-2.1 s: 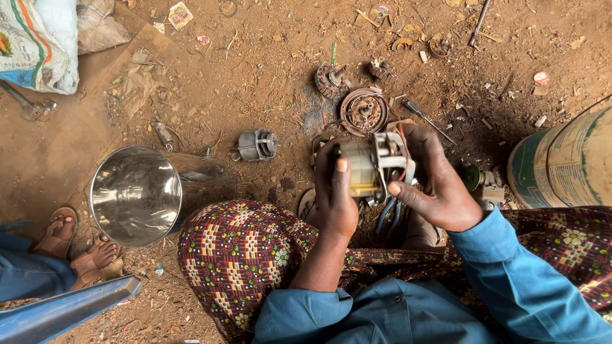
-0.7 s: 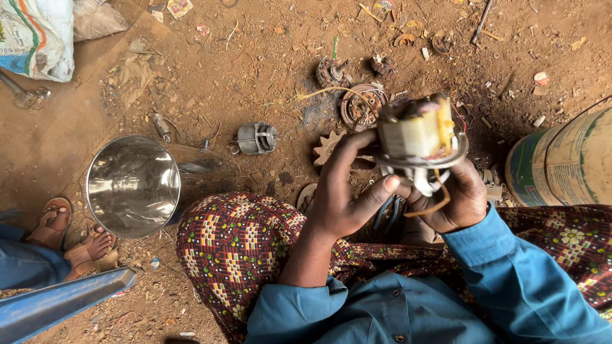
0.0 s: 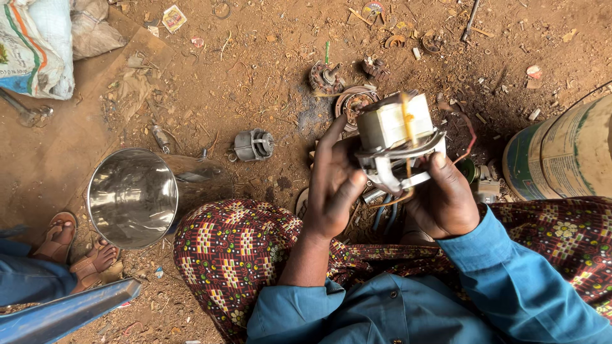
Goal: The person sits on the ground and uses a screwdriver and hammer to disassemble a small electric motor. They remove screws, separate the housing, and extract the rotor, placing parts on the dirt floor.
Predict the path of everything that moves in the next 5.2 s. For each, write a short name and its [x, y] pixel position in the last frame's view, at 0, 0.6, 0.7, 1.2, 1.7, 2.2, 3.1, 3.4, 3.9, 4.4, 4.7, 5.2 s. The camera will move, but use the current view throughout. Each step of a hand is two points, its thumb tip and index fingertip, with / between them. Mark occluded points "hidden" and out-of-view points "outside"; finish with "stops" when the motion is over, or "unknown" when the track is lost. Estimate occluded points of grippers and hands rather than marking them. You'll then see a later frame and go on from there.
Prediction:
small electric motor with wires: [400, 141] [407, 132] [408, 134] [430, 164] [397, 177] [409, 183] [389, 155] [388, 141] [332, 137] [341, 148] [344, 148] [339, 135]
black-handled screwdriver: [420, 114] [420, 114] [420, 114] [420, 114] [420, 114] [420, 114] [420, 114] [420, 114] [420, 114] [403, 97] [412, 101] [446, 51]
left hand: [363, 176]/[345, 116] [403, 182]/[371, 137] [402, 179]/[374, 139] [345, 183]/[321, 146] [384, 191]/[368, 131] [421, 223]/[372, 132] [392, 190]/[373, 129] [334, 141]/[370, 142] [298, 143]/[323, 120] [321, 148]/[335, 144] [327, 147]/[338, 146] [318, 129]/[334, 125]
right hand: [439, 154]/[408, 128] [449, 153]/[414, 133] [446, 157]/[419, 133] [465, 137]/[403, 149] [433, 177]/[394, 163] [441, 176]/[397, 146] [397, 160]/[402, 127] [400, 160]/[398, 108] [451, 40]/[456, 28] [391, 106]/[403, 87] [391, 93]/[401, 94] [458, 81]/[457, 75]

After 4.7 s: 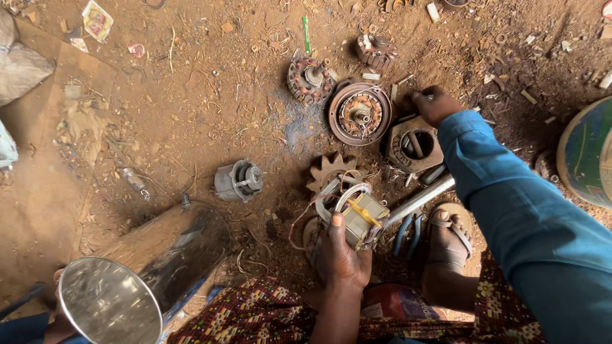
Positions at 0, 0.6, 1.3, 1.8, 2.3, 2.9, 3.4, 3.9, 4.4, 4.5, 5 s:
small electric motor with wires: [354, 210] [347, 212] [370, 268] [365, 269] [365, 264] [365, 271] [372, 263] [367, 263] [374, 262] [372, 262] [380, 266]
black-handled screwdriver: [440, 105] [523, 119] outside outside outside outside outside outside outside outside outside
left hand: [332, 217]/[346, 201] [316, 216]/[339, 191] [339, 280]/[348, 235] [341, 278]/[344, 236] [361, 282]/[343, 229] [369, 282]/[345, 238] [378, 281]/[342, 231] [371, 278]/[343, 232] [377, 279]/[347, 229] [377, 280]/[347, 229] [379, 282]/[355, 232]
right hand: [411, 94]/[424, 90] [535, 151]/[533, 141] outside outside outside outside outside outside outside outside outside

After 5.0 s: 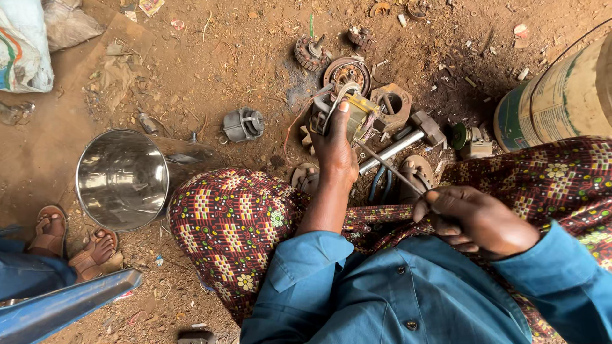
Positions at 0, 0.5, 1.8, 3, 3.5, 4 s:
black-handled screwdriver: [409, 184] [415, 176] [423, 161] [411, 180] stops
left hand: [342, 108]/[329, 101] [335, 107]/[324, 103] [336, 104]/[324, 100] [320, 102]/[329, 89] stops
right hand: [435, 199]/[423, 219] [443, 195]/[425, 180] [444, 184]/[455, 171] [440, 191]/[431, 207] [435, 191]/[422, 206] [434, 192]/[430, 211]

